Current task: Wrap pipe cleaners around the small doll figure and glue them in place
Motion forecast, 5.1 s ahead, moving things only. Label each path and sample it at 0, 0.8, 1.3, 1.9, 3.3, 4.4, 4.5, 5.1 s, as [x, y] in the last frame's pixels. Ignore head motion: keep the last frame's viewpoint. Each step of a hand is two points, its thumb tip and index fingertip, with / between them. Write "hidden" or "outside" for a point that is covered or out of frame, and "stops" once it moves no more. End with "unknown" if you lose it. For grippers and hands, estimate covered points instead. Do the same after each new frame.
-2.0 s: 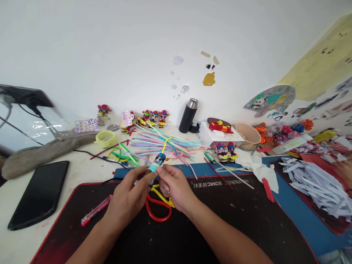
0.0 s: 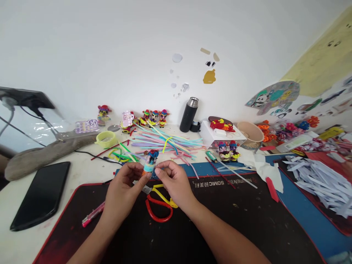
left hand: [154, 173]/[144, 169] [153, 172]/[144, 170] [147, 168]/[141, 166] [146, 168]/[142, 166] [145, 172]/[143, 167] [147, 172]/[143, 168] stops
right hand: [155, 168]/[156, 170] [158, 167]/[163, 172] [163, 163]/[166, 173] [164, 159]/[168, 176] [150, 167]/[155, 170] [150, 168]/[151, 169] [148, 172]/[151, 170] [145, 176]/[154, 174]

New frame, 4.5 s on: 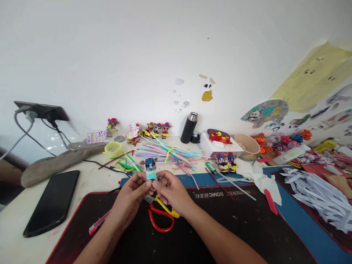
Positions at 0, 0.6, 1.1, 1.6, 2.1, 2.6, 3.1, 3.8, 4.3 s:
small pipe-cleaner doll: [151, 172] [153, 174] [153, 174] [151, 172] [145, 169] [149, 172] [152, 176] [158, 176] [155, 176]
left hand: [153, 181]/[148, 178] [155, 180]/[150, 178] [156, 181]/[151, 179] [153, 179]/[149, 176] [146, 174]/[142, 172] [147, 176]/[148, 176] [150, 182]/[150, 178] [154, 180]/[155, 177] [158, 182]/[150, 180]
right hand: [153, 180]/[155, 179] [151, 184]/[158, 183] [150, 185]/[158, 183] [152, 182]/[156, 181] [159, 176]/[156, 175] [163, 174]/[167, 188] [157, 178]/[156, 181] [159, 175]/[163, 179] [158, 177]/[160, 181]

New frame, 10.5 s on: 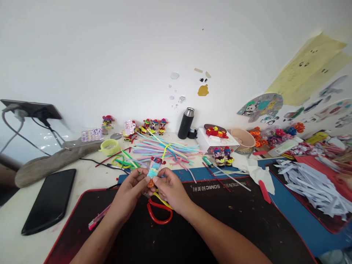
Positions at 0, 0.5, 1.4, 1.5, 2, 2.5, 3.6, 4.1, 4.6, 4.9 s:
small pipe-cleaner doll: [154, 170] [154, 171] [155, 171] [155, 171] [155, 172] [157, 172] [160, 173] stops
left hand: [153, 176]/[149, 173] [153, 176]/[150, 173] [154, 178]/[150, 174] [154, 178]/[150, 174] [156, 179]/[151, 176] [155, 176]/[153, 175] [146, 173]/[146, 175] [153, 175]/[150, 182] [148, 171]/[140, 183] [148, 171]/[143, 185]
right hand: [153, 177]/[159, 178] [151, 177]/[159, 178] [153, 174]/[160, 178] [154, 174]/[160, 178] [155, 172]/[161, 178] [156, 171]/[159, 177] [162, 169]/[166, 176] [163, 169]/[167, 177] stops

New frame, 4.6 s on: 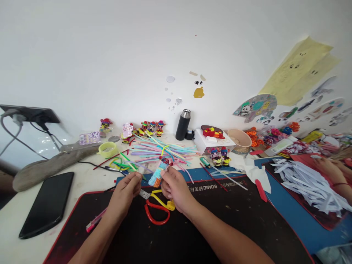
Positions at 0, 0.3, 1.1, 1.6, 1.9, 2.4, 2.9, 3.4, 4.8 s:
small pipe-cleaner doll: [158, 174] [159, 173] [160, 172] [160, 172] [161, 172] [161, 173] [156, 174] [150, 171] [132, 161]
left hand: [145, 172]/[138, 185] [145, 172]/[140, 187] [143, 172]/[134, 191] [153, 180]/[153, 182] [151, 178]/[143, 191] [152, 181]/[151, 166] [154, 186]/[149, 176] [148, 179]/[143, 173] [128, 165]/[126, 167]
right hand: [159, 170]/[166, 177] [159, 168]/[166, 177] [161, 168]/[167, 176] [162, 168]/[167, 176] [163, 168]/[168, 176] [164, 168]/[167, 175] [157, 170]/[163, 176] [153, 171]/[157, 177] [153, 146]/[153, 147]

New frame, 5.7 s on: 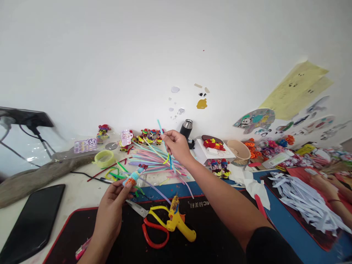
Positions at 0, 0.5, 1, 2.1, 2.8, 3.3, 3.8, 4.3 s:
small pipe-cleaner doll: [135, 176] [135, 176] [138, 177] [135, 175] [153, 189] [142, 182] [145, 182] [140, 181]
light blue pipe cleaner: [166, 144] [169, 159] [171, 161] [173, 230] [163, 249] [134, 245] [124, 240] [121, 237]
yellow hot glue gun: [178, 221] [178, 221] [178, 221] [178, 221] [178, 221] [178, 221] [177, 219] [193, 203]
left hand: [132, 181]/[128, 181] [133, 182]/[128, 181] [136, 182]/[132, 182] [132, 185]/[132, 182] [145, 196]/[146, 189] [137, 191]/[135, 183] [140, 192]/[137, 185] [136, 189]/[134, 182]
right hand: [161, 135]/[163, 139] [168, 137]/[171, 140] [172, 139]/[174, 142] [158, 191]/[163, 198] [153, 196]/[158, 205] [166, 195]/[164, 200] [174, 237]/[178, 210] [187, 202]/[187, 211]

